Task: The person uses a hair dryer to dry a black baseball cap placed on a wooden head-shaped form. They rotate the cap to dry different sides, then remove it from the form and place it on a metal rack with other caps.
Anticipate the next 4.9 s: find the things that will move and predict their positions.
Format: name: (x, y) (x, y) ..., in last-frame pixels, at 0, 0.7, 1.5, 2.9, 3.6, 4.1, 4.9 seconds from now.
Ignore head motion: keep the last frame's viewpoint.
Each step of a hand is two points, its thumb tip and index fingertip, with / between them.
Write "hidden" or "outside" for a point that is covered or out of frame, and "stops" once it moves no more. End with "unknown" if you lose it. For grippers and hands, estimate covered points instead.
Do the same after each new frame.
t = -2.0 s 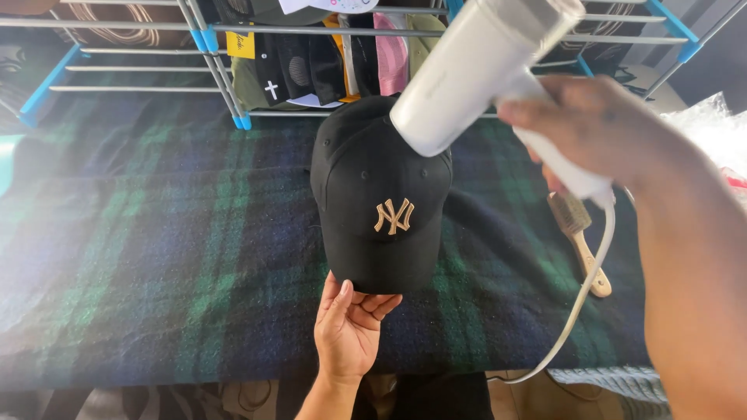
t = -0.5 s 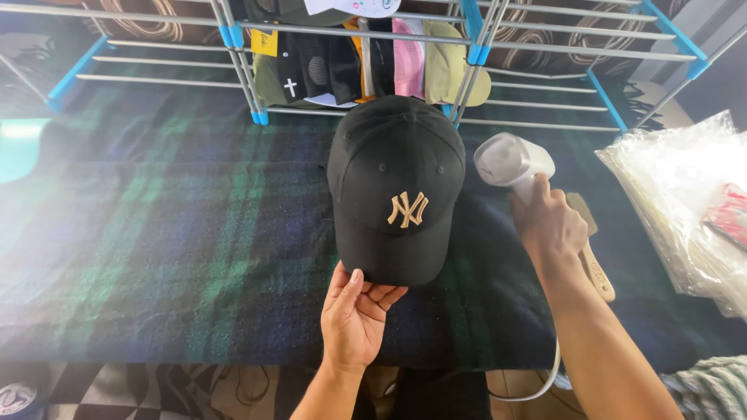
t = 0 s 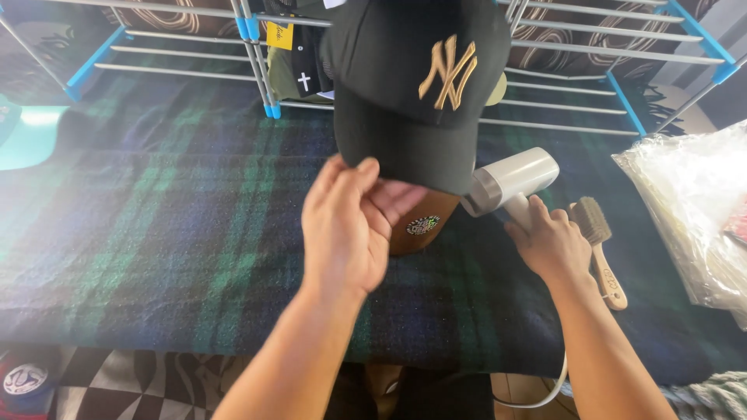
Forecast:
black baseball cap with gold NY logo: (414, 76) (417, 122) (418, 143) (403, 142) (404, 135) stops
white handheld dryer (steamer): (511, 181) (519, 174) (496, 179) (496, 179) (517, 161) (531, 63) (419, 57)
right hand: (507, 225)/(535, 199) (518, 220)/(537, 205) (466, 75)/(462, 60) (477, 112)/(470, 101) (532, 202)/(547, 217) (580, 146)/(594, 124) (456, 106)/(465, 75)

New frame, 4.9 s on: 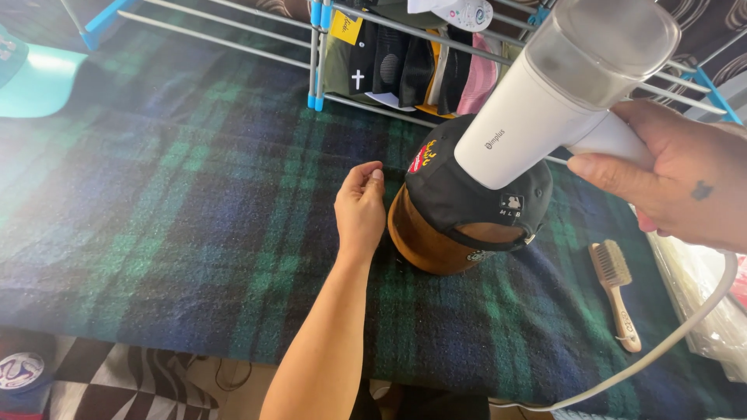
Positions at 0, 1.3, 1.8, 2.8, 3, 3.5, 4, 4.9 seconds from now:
white handheld dryer (steamer): (560, 99) (453, 145) (482, 83) (430, 165) (378, 219) (345, 227) (354, 223) (375, 225)
left hand: (377, 174)/(385, 168) (504, 235)/(485, 206) (500, 180)/(466, 152) (449, 223)/(437, 218) (406, 260)/(394, 275) (381, 270)/(381, 281) (379, 258)/(377, 268) (402, 266)/(408, 289)
right hand: (583, 155)/(583, 122) (489, 247)/(504, 185) (560, 143)/(536, 120) (501, 115)/(479, 126) (505, 116)/(483, 125) (500, 115)/(481, 129) stops

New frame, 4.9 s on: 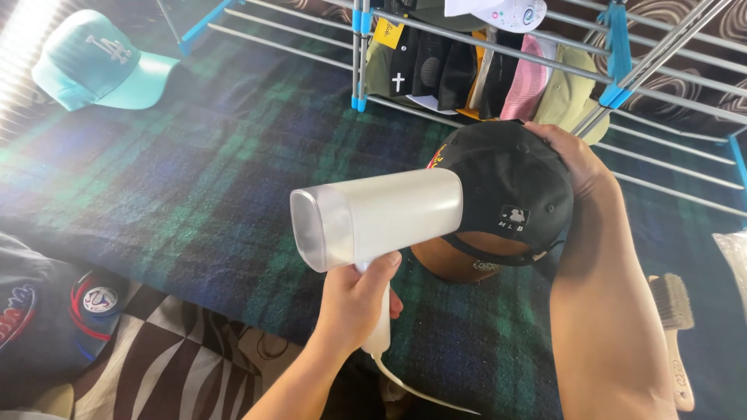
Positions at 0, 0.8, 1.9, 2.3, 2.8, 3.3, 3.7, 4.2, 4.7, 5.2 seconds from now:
white handheld dryer (steamer): (376, 217) (403, 86) (372, 132) (344, 141) (368, 151) (349, 211) (360, 209) (370, 230) (344, 211) (505, 66)
left hand: (391, 258)/(397, 281) (411, 150)/(387, 170) (363, 160)/(358, 179) (352, 185)/(340, 196) (372, 191)/(366, 200) (367, 250)/(369, 254) (373, 243)/(374, 248) (388, 265)/(385, 256) (367, 246)/(361, 263) (470, 117)/(437, 107)

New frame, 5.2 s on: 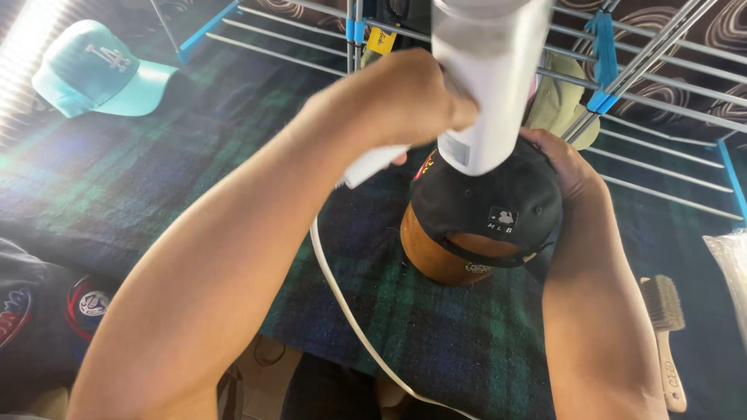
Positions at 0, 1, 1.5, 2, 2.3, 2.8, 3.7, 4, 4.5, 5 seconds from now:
white handheld dryer (steamer): (487, 76) (369, 208) (334, 203) (620, 255) (730, 188) (596, 126) (618, 288) (609, 113) (645, 199) (664, 285)
left hand: (455, 124)/(425, 115) (383, 236)/(381, 241) (349, 235)/(346, 249) (578, 357)/(580, 280) (541, 308)/(541, 262) (442, 261)/(417, 220) (449, 271)/(431, 230) (448, 272)/(431, 230) (450, 277)/(448, 240) (447, 277)/(444, 243)
right hand: (513, 126)/(496, 144) (512, 130)/(500, 142) (550, 123)/(538, 135) (567, 359)/(550, 302) (660, 266)/(659, 261) (604, 193)/(614, 181) (604, 357)/(649, 346) (616, 189)/(623, 153) (623, 270)/(635, 256) (645, 332)/(634, 345)

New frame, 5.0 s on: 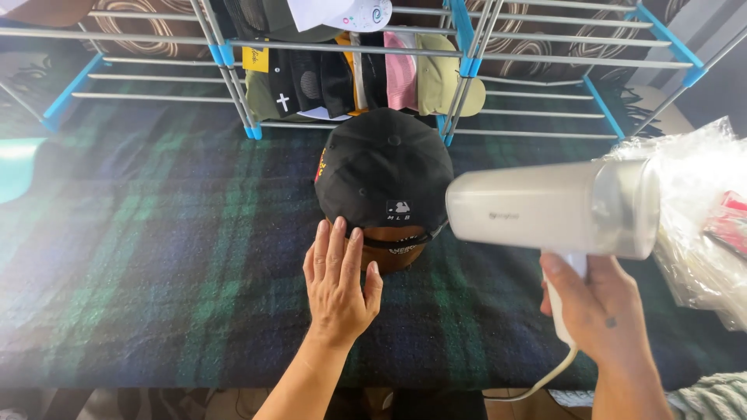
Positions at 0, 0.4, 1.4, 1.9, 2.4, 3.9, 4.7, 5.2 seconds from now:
white handheld dryer (steamer): (552, 209) (494, 99) (556, 150) (527, 204) (555, 137) (542, 163) (565, 181) (521, 213)
left hand: (373, 263)/(358, 231) (371, 263)/(356, 230) (364, 264)/(355, 230) (365, 264)/(355, 230) (365, 265)/(354, 234) (359, 265)/(352, 234) stops
right hand: (548, 255)/(547, 269) (508, 154)/(510, 122) (556, 190)/(546, 201) (527, 232)/(513, 251) (554, 184)/(551, 205) (545, 192)/(532, 208) (556, 226)/(550, 239) (505, 257)/(505, 276)

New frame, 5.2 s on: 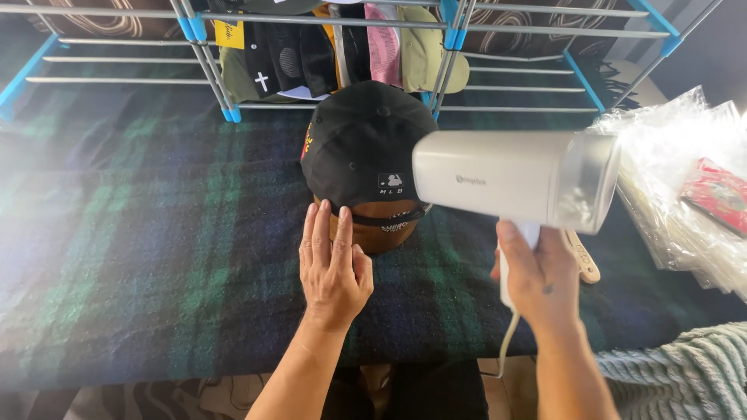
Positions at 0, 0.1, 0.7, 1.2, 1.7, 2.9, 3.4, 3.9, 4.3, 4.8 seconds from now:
white handheld dryer (steamer): (516, 178) (519, 197) (517, 185) (518, 207) (512, 141) (493, 48) (494, 141) (513, 169) (526, 93) (294, 80)
left hand: (351, 243)/(347, 208) (353, 242)/(347, 207) (354, 243)/(350, 206) (353, 243)/(349, 210) (354, 243)/(350, 206) (359, 244)/(347, 212) (354, 244)/(346, 213) (354, 246)/(348, 211) (349, 248)/(344, 214) (321, 242)/(301, 215)
right hand: (501, 223)/(501, 242) (499, 234)/(493, 253) (508, 215)/(490, 224) (499, 242)/(494, 224) (521, 168)/(501, 187) (513, 75)/(507, 86) (508, 158)/(496, 180) (521, 197)/(507, 202) (531, 163)/(537, 176) (339, 143)/(374, 97)

